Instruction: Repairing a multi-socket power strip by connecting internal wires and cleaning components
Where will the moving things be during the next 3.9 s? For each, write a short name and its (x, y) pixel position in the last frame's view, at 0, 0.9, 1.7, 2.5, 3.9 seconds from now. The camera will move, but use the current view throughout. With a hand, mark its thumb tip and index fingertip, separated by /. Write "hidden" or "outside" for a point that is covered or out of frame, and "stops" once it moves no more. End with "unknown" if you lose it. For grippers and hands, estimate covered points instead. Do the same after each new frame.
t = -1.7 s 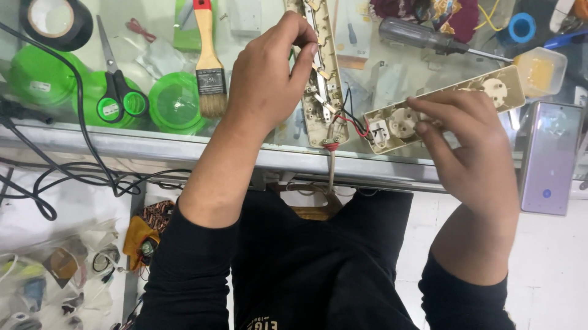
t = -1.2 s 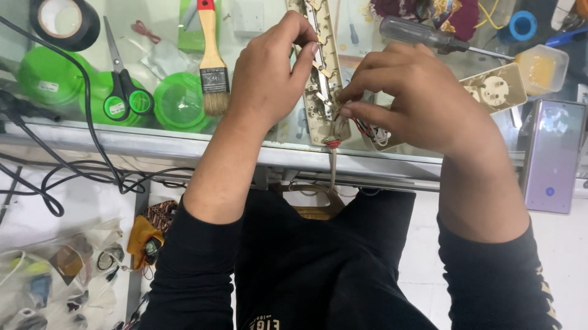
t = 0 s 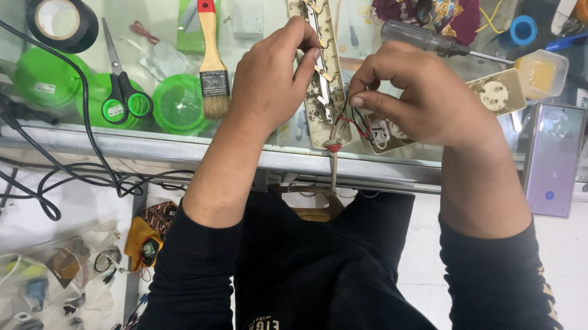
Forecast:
short black switch wire: (352, 103) (359, 103) (386, 93) (384, 90) (380, 87)
right hand: (352, 101)/(356, 99) (359, 88)/(364, 87) (408, 62)/(409, 64) (396, 58)/(394, 65) (442, 49)/(434, 61)

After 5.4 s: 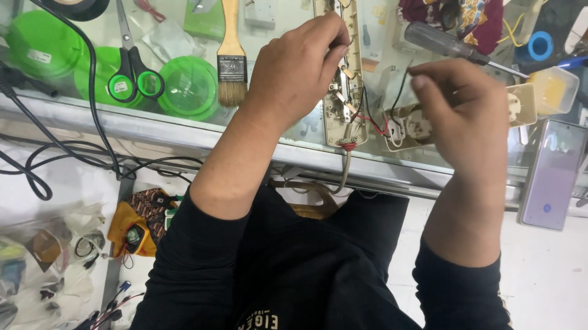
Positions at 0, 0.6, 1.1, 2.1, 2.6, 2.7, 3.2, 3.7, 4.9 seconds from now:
small green-handled screwdriver: hidden (313, 42) (320, 84) (330, 148) (387, 126) hidden hidden hidden hidden
left hand: (340, 48)/(338, 48) (342, 30)/(342, 28) (297, 113)/(295, 111) (331, 151)/(330, 121) (421, 82)/(445, 77) (427, 82)/(451, 75) (429, 91)/(456, 87) (430, 89)/(444, 95) (411, 128)/(395, 124)
right hand: (419, 79)/(412, 74) (448, 176)/(441, 177) (426, 154)/(428, 154) (355, 165)/(362, 154) (360, 156)/(370, 128) (369, 154)/(366, 133) (371, 149)/(361, 136) (370, 149)/(362, 138) (370, 156)/(372, 171)

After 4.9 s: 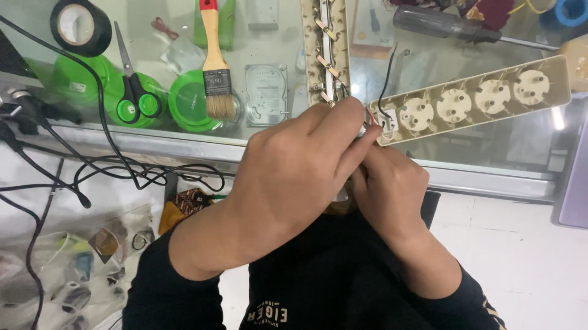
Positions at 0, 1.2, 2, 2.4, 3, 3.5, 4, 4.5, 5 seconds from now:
left hand: (371, 130)/(349, 128) (332, 179)/(372, 136) (453, 157)/(364, 136) (336, 139)/(342, 167) (333, 111)/(342, 125) (310, 108)/(328, 111) (313, 100)/(329, 106) (305, 103)/(327, 107) (297, 130)/(342, 113)
right hand: (363, 155)/(366, 171) (364, 162)/(373, 177) (388, 136)/(411, 151) (365, 148)/(387, 152) (364, 132)/(380, 149) (353, 131)/(364, 141) (352, 128)/(364, 146) stops

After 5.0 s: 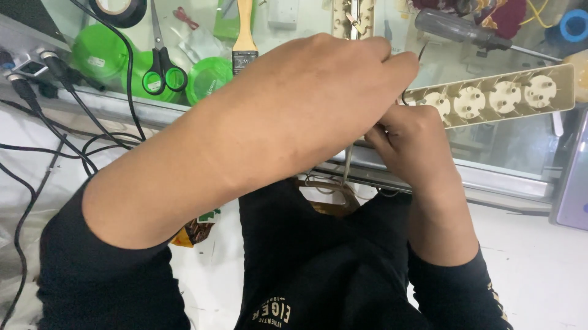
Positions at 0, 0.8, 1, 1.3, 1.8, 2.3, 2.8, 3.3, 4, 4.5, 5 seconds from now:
small green-handled screwdriver: hidden hidden hidden hidden hidden (284, 86) (217, 117) (217, 123) (193, 96) (197, 69) (218, 61)
left hand: (331, 103)/(376, 89) (355, 100)/(376, 96) (333, 75)/(341, 97) (341, 97)/(385, 69) (343, 82)/(353, 83) (252, 68)/(247, 75) (185, 110)/(189, 114) (189, 118)/(194, 124) (161, 103)/(171, 100) (195, 89)/(188, 84) (212, 86)/(194, 76)
right hand: (369, 117)/(384, 134) (368, 121)/(381, 134) (359, 125)/(366, 134) (368, 124)/(385, 140) (356, 125)/(364, 135) (367, 130)/(351, 123) (362, 133)/(345, 120) (328, 96)/(309, 94) (343, 53)/(343, 37) unknown

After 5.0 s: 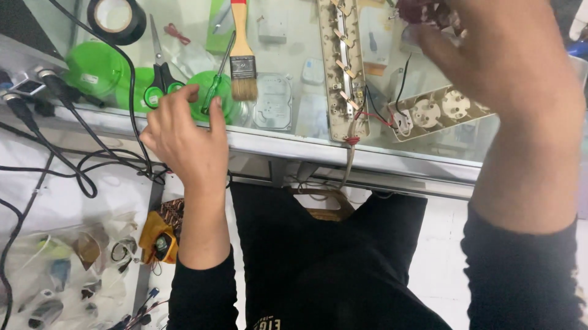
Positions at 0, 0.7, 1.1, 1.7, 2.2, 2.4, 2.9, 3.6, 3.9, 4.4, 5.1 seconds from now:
beige power strip base with metal contact strips: (343, 64) (355, 63) (341, 66) (362, 60) (348, 58) (341, 52) (353, 51) (354, 55) (354, 55) (360, 54) (364, 56)
grey power cord with knotted red and black wires: (352, 153) (354, 154) (356, 156) (365, 169) (358, 163) (356, 157) (360, 151) (355, 155) stops
left hand: (215, 100)/(198, 91) (340, 146)/(342, 131) (345, 143)/(347, 142) (347, 156)/(357, 164) (336, 123)/(342, 103) (332, 113)/(336, 93) (340, 95)/(344, 76) (336, 99)/(339, 77) (334, 99)/(336, 77) (339, 100)/(341, 80) (341, 101)/(343, 79)
right hand: (422, 28)/(422, 18) (360, 156)/(359, 136) (359, 162)/(365, 147) (379, 163)/(389, 144) (378, 161)/(386, 141) (356, 168)/(379, 143) (360, 175)/(362, 146) (357, 178)/(355, 152) (357, 179)/(354, 150) (361, 187)/(352, 148) (355, 190)/(353, 150)

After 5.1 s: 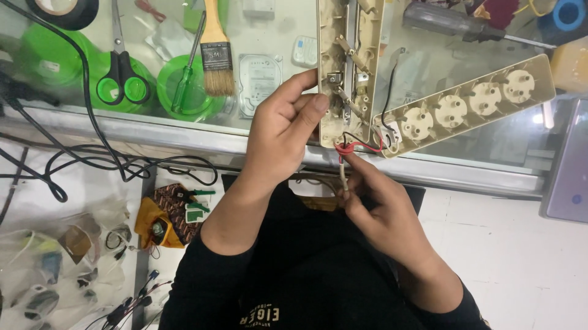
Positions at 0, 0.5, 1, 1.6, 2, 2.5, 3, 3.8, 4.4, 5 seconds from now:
beige power strip base with metal contact strips: (350, 53) (349, 50) (351, 52) (349, 53) (341, 34) stops
grey power cord with knotted red and black wires: (343, 161) (346, 150) (333, 153) (330, 158) (332, 141) (334, 134) (335, 137) (334, 140) (333, 144) (330, 146)
left hand: (327, 100)/(331, 71) (331, 85)/(337, 74) (319, 77)/(320, 78) (306, 95)/(307, 89) (326, 127)/(324, 119) (324, 129)/(322, 128) (325, 130)/(322, 130) (324, 122)/(326, 125) (320, 123)/(325, 127) (317, 123)/(325, 114)
right hand: (344, 195)/(343, 151) (354, 180)/(353, 146) (351, 114)/(338, 92) (335, 128)/(340, 126) (341, 115)/(341, 114) (341, 113)/(335, 117) (345, 115)/(341, 122) (385, 148)/(385, 139) (403, 128)/(397, 134) (393, 137)/(390, 133)

